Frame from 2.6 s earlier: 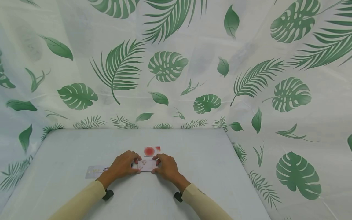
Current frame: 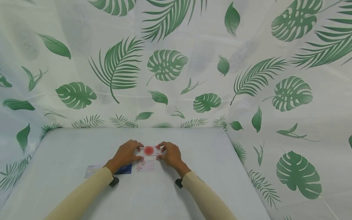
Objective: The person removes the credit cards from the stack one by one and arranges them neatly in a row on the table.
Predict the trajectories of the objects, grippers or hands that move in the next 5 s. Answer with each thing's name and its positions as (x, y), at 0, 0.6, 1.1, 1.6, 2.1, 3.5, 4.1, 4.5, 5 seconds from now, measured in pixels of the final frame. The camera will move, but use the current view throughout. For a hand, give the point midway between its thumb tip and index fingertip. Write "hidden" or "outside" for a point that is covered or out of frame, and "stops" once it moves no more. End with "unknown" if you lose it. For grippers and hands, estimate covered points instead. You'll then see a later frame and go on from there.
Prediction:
white card with red circle: (152, 150) (152, 151) (152, 150) (152, 151) (152, 150) (159, 154) (163, 157) (165, 159) (167, 161)
left hand: (150, 153) (151, 151) (152, 151) (152, 151) (153, 150) (159, 155) (163, 157) (165, 159) (167, 162)
right hand: (164, 151) (164, 150) (164, 150) (164, 150) (164, 150) (171, 154) (175, 156) (177, 158) (178, 161)

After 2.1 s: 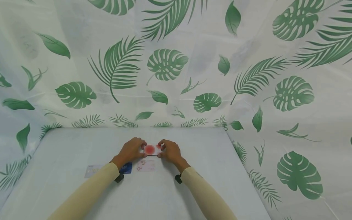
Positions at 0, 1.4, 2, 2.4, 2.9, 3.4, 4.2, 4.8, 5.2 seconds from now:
white card with red circle: (152, 150) (159, 154) (163, 157) (165, 159) (167, 161) (168, 163) stops
left hand: (153, 150) (159, 154) (163, 157) (165, 159) (167, 162) (168, 164) (167, 162) (163, 157) (159, 153)
right hand: (164, 150) (171, 154) (175, 156) (177, 158) (179, 161) (180, 162) (179, 161) (176, 154) (171, 151)

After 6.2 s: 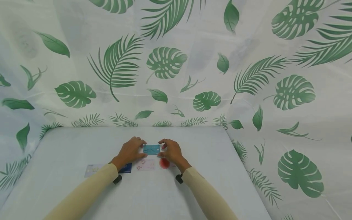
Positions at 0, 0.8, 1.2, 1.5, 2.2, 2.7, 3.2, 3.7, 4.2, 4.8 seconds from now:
teal VIP card: (152, 149) (152, 149) (152, 149) (151, 148) (154, 147) (157, 146) (160, 146) (161, 147) (164, 148) (167, 149)
left hand: (153, 149) (153, 150) (153, 150) (153, 149) (155, 149) (158, 148) (160, 149) (162, 149) (165, 150) (168, 151)
right hand: (165, 149) (163, 149) (163, 149) (163, 148) (165, 147) (169, 147) (171, 148) (173, 148) (176, 149) (178, 150)

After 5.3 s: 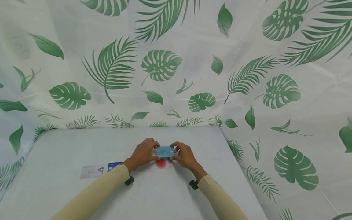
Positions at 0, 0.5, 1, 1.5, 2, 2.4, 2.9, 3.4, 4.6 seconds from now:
teal VIP card: (165, 152) (167, 152) (170, 154) (172, 154) (175, 155) (177, 156) (179, 157) (181, 158) (184, 160)
left hand: (166, 152) (168, 153) (170, 154) (173, 154) (176, 155) (178, 156) (180, 157) (182, 158) (185, 161)
right hand: (177, 152) (179, 152) (181, 153) (184, 154) (187, 155) (189, 156) (191, 157) (193, 157) (195, 160)

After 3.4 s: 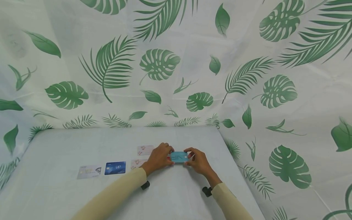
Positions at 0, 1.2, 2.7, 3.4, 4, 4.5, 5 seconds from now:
left hand: (180, 157) (183, 160) (183, 161) (181, 158) (176, 156) (172, 153) (167, 152)
right hand: (191, 157) (193, 160) (192, 160) (190, 156) (186, 155) (183, 153) (179, 152)

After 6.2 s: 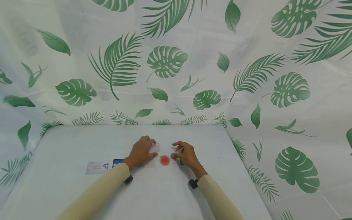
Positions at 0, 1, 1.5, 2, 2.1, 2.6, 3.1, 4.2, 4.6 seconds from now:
left hand: (163, 148) (157, 148) (155, 147) stops
right hand: (178, 149) (173, 148) (172, 149) (171, 149) (171, 149) (169, 149) (168, 148) (165, 147) (165, 146)

